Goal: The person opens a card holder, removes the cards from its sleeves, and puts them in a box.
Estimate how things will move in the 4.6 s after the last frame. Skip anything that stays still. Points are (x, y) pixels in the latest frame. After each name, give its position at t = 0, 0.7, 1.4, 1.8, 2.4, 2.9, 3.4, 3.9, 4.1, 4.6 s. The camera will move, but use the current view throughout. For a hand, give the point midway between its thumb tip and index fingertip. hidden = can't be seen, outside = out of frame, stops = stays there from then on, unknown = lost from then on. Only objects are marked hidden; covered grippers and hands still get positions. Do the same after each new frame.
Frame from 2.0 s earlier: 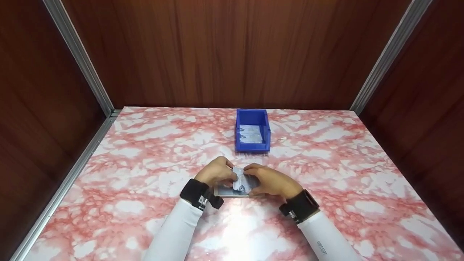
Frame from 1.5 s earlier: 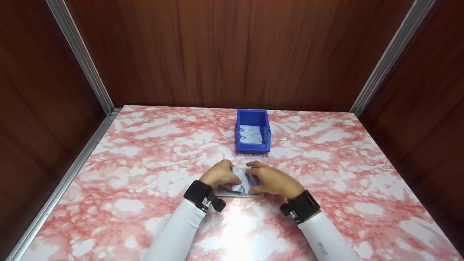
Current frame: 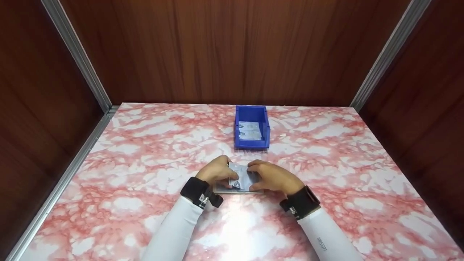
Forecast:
pale printed card: (238, 177) (231, 175) (224, 148) (246, 117) (254, 112) (257, 123) (255, 129) (256, 129) (256, 131) (251, 130)
left hand: (238, 171) (234, 169) (228, 140) (247, 112) (256, 106) (257, 113) (257, 118) (258, 119) (258, 120) (254, 115)

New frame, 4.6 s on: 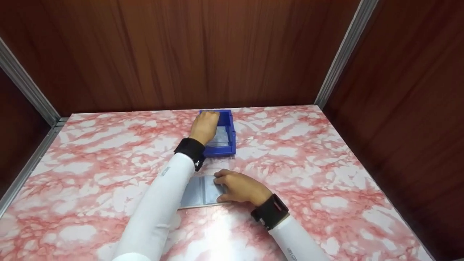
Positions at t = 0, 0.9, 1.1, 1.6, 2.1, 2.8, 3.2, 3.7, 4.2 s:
left hand: (217, 120) (198, 186) (197, 186) (198, 185) (196, 185) (193, 175) (184, 175) (184, 174) (201, 181)
right hand: (219, 190) (220, 184) (220, 180) (220, 184) (217, 183) (222, 176) (203, 177) (194, 196) (227, 175)

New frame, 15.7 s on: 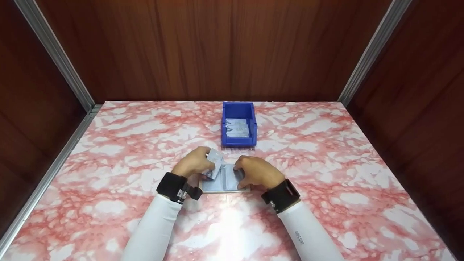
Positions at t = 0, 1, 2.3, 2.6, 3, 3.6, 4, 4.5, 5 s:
pale printed card: (213, 164) (241, 102) (243, 128) (238, 128) stops
left hand: (217, 161) (241, 101) (244, 119) (241, 121) (226, 154) (220, 177) stops

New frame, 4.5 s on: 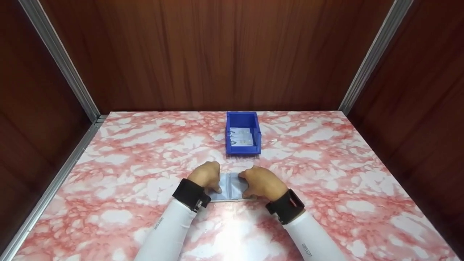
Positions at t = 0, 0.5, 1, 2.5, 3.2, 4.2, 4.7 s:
left hand: (222, 185) (223, 186) (223, 186) (207, 176) (209, 174) (230, 183) (231, 182)
right hand: (247, 188) (249, 186) (248, 174) (228, 183) (238, 182) (250, 186) (247, 185)

